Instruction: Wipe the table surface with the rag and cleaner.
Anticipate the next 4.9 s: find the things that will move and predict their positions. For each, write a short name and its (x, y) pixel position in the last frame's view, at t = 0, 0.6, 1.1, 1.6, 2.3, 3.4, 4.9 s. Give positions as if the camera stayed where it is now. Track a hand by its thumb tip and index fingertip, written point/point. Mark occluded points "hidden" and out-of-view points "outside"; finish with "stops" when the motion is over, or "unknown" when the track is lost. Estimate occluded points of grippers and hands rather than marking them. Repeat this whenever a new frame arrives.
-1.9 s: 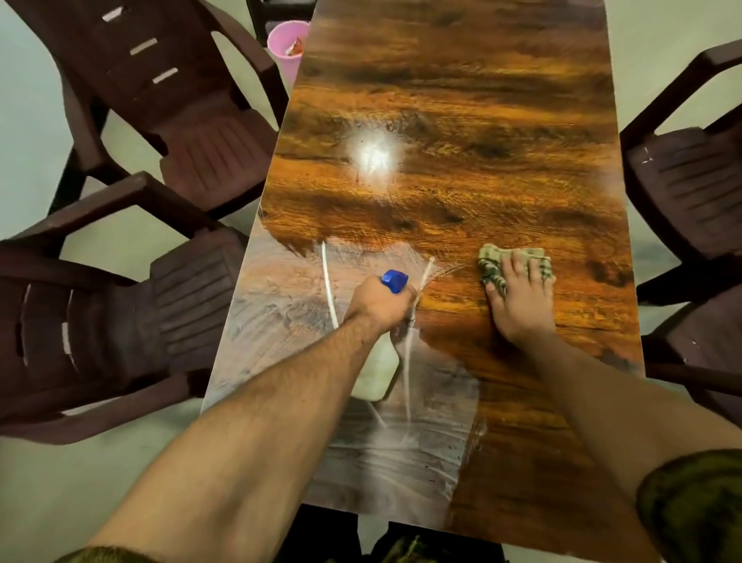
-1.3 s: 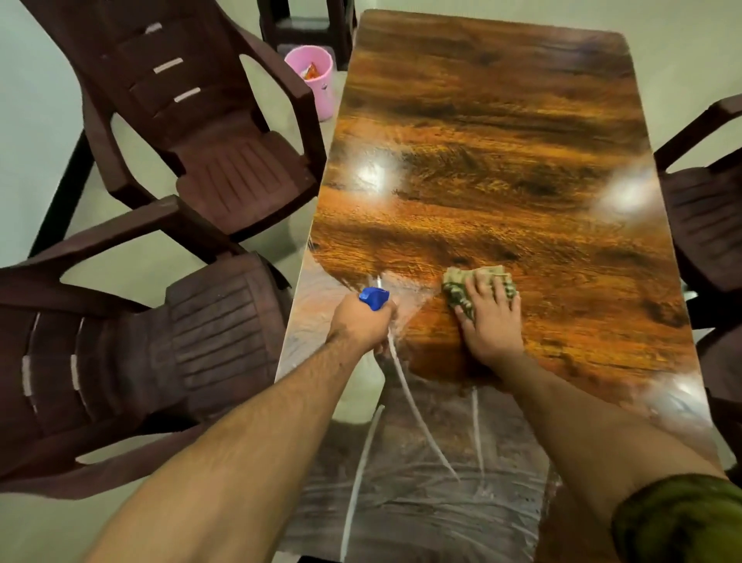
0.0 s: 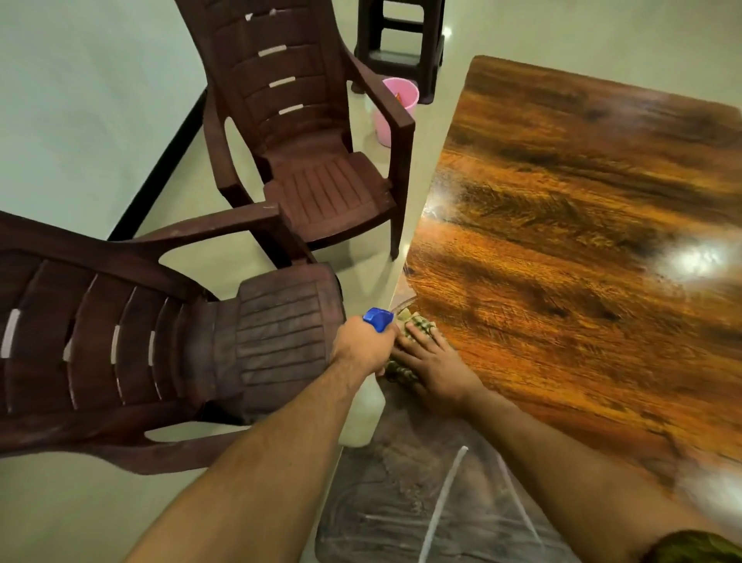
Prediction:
white spray bottle with blue nozzle: (377, 320) (349, 351) (347, 437) (390, 475) (583, 537) outside outside
green checked rag: (410, 342) (419, 325) (411, 406) (482, 406) (652, 554) outside outside
left hand: (394, 322)/(381, 340) (376, 344)/(361, 373) (368, 435)/(358, 459) (416, 470)/(397, 491) (620, 554)/(580, 560) outside outside
right hand: (405, 377)/(386, 340) (406, 348)/(405, 313) (420, 438)/(401, 396) (475, 438)/(470, 391) outside/(638, 533) outside outside

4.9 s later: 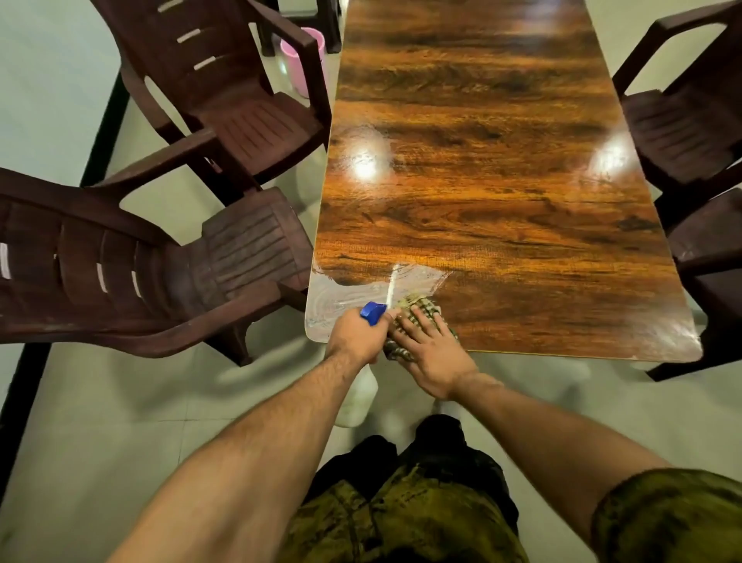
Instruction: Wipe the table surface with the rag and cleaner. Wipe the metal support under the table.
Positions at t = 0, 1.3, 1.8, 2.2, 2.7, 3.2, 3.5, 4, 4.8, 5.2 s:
white spray bottle with blue nozzle: (372, 313) (318, 314) (284, 316) (298, 301) (445, 302) (539, 367) (487, 382) (432, 348) (452, 329) (468, 333)
green checked rag: (413, 325) (383, 301) (322, 301) (333, 288) (509, 329) (631, 351) (523, 381) (462, 348) (484, 333) (484, 322)
left hand: (390, 307)/(379, 331) (337, 304)/(328, 337) (300, 303)/(300, 327) (317, 290)/(316, 311) (470, 302)/(444, 324) (564, 377)/(540, 386) (498, 396)/(489, 397) (440, 357)/(436, 356) (456, 336)/(451, 336) (473, 337)/(469, 337)
right hand: (400, 355)/(390, 321) (377, 323)/(375, 289) (322, 326)/(307, 299) (319, 333)/(310, 304) (532, 366)/(508, 311) (599, 381)/(648, 354) (539, 368)/(551, 348) (468, 340)/(459, 335) (487, 330)/(479, 323) (490, 332)/(490, 315)

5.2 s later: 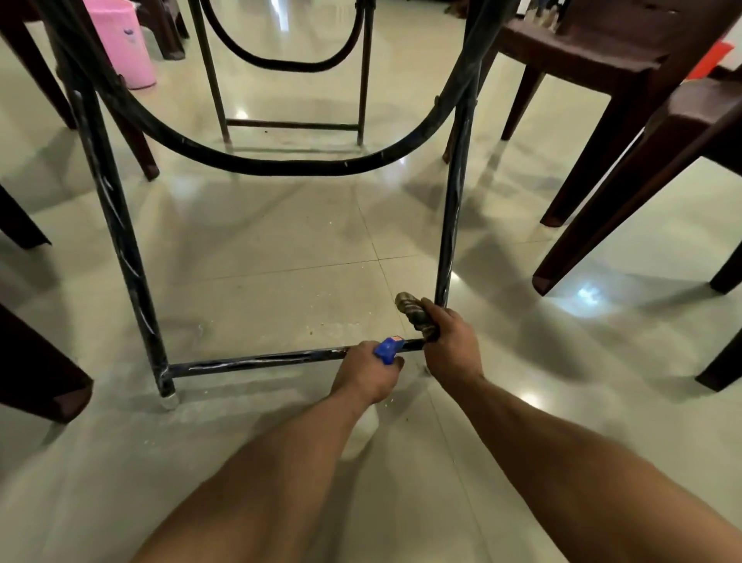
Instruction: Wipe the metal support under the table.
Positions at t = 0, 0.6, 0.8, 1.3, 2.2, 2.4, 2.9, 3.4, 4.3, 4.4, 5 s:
white spray bottle with blue nozzle: (387, 351) (326, 353) (326, 350) (298, 373) (238, 352) (227, 343) (204, 370) (179, 361) (122, 357) (100, 346) (44, 363)
green checked rag: (416, 315) (409, 346) (372, 352) (399, 345) (290, 358) (273, 365) (244, 364) (235, 356) (215, 351) (186, 324) (114, 321)
left hand: (400, 357)/(393, 359) (344, 357)/(336, 360) (344, 352)/(338, 354) (314, 377)/(303, 386) (262, 352)/(250, 361) (250, 349)/(226, 362) (218, 378)/(208, 385) (197, 365)/(189, 371) (141, 358)/(136, 367) (125, 345)/(111, 358) (68, 360)/(59, 368)
right hand: (434, 335)/(424, 298) (407, 360)/(408, 318) (389, 380)/(371, 328) (394, 361)/(401, 321) (276, 387)/(266, 343) (290, 379)/(279, 338) (268, 370)/(246, 340) (260, 366)/(236, 327) (244, 377)/(212, 340) (215, 351)/(186, 309) (131, 362)/(106, 335)

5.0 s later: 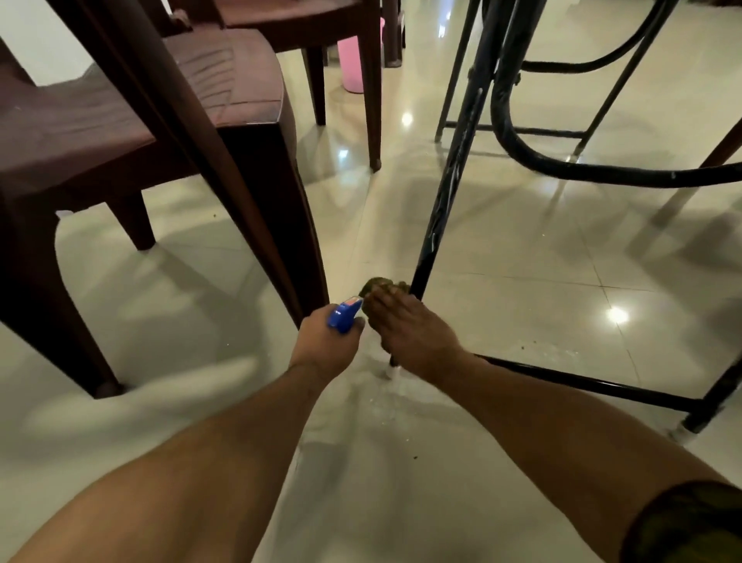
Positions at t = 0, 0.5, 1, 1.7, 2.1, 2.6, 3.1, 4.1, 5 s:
white spray bottle with blue nozzle: (343, 316) (362, 323) (368, 316) (387, 255) (385, 231) (406, 170) (387, 169) (412, 243) (703, 398)
green checked rag: (384, 294) (419, 361) (421, 363) (436, 210) (443, 244) (463, 123) (449, 84) (457, 340) outside
left hand: (360, 319)/(351, 323) (380, 327)/(370, 327) (387, 318)/(375, 325) (407, 256)/(399, 271) (408, 233)/(399, 236) (436, 159)/(429, 179) (416, 156)/(407, 165) (433, 245)/(422, 255) (721, 411)/(705, 419)
right hand: (390, 333)/(374, 304) (426, 380)/(396, 372) (417, 388)/(406, 385) (442, 241)/(415, 222) (434, 278)/(404, 262) (477, 143)/(453, 109) (485, 117)/(450, 59) (483, 369)/(457, 331) outside

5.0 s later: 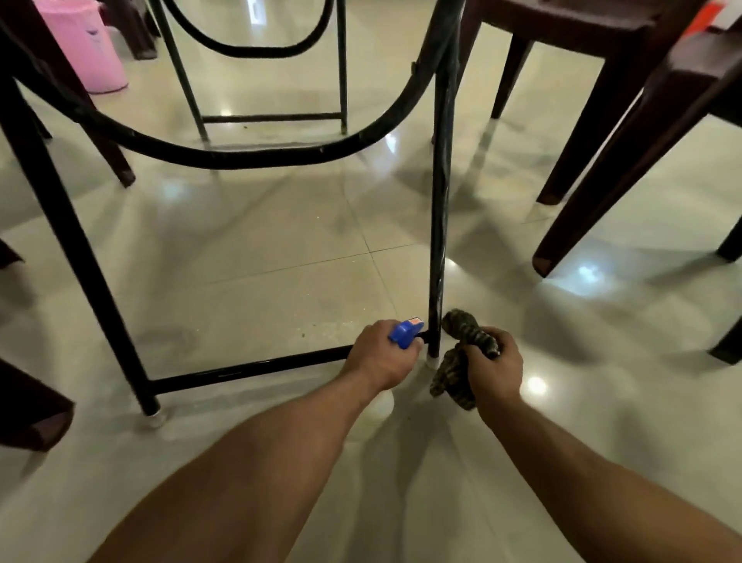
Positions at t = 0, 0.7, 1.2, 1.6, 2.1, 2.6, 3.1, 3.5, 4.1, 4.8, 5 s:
white spray bottle with blue nozzle: (405, 333) (373, 326) (390, 299) (394, 263) (378, 259) (374, 224) (368, 219) (355, 227) (371, 251) (341, 289) (341, 304)
green checked rag: (461, 354) (432, 338) (447, 330) (436, 256) (435, 259) (430, 195) (446, 171) (435, 113) (427, 336) (421, 367) (407, 357)
left hand: (419, 338)/(407, 351) (391, 322)/(381, 337) (411, 295)/(399, 308) (417, 258)/(402, 280) (405, 253)/(390, 272) (400, 218)/(393, 237) (396, 214)/(391, 229) (383, 223)/(377, 232) (397, 248)/(384, 267) (367, 288)/(352, 301) (355, 319)/(344, 330)
right hand: (469, 349)/(475, 334) (421, 348)/(428, 315) (440, 344)/(443, 313) (430, 288)/(428, 275) (432, 302)/(418, 281) (423, 231)/(425, 201) (447, 188)/(448, 151) (430, 180)/(414, 127) (435, 364)/(406, 338) (424, 354)/(421, 353) (423, 336)/(407, 339)

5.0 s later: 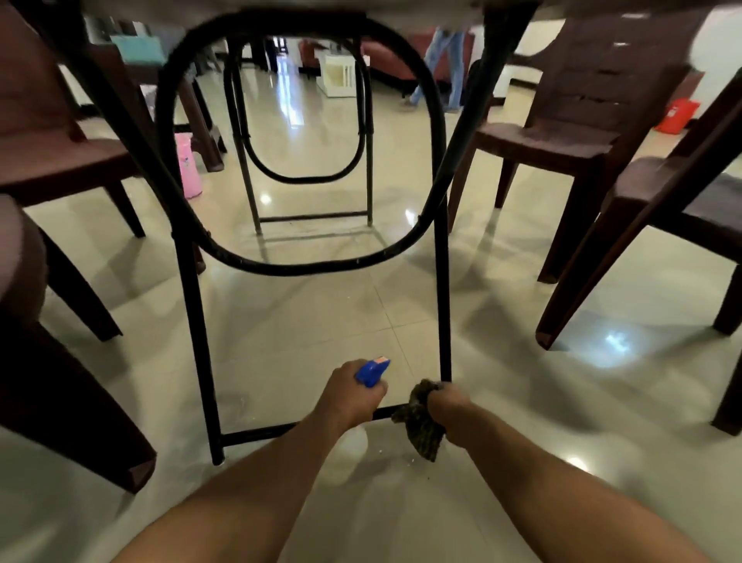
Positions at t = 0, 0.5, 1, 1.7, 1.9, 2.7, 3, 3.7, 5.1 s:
white spray bottle with blue nozzle: (371, 373) (385, 343) hidden outside outside outside outside outside outside
green checked rag: (422, 417) (424, 354) outside outside outside outside outside outside (336, 11)
left hand: (381, 384)/(373, 392) (403, 357)/(400, 359) unknown
right hand: (434, 399)/(422, 402) (413, 307)/(398, 308) (735, 50)/(591, 65) outside outside outside outside outside/(435, 8) (356, 12)/(333, 17)

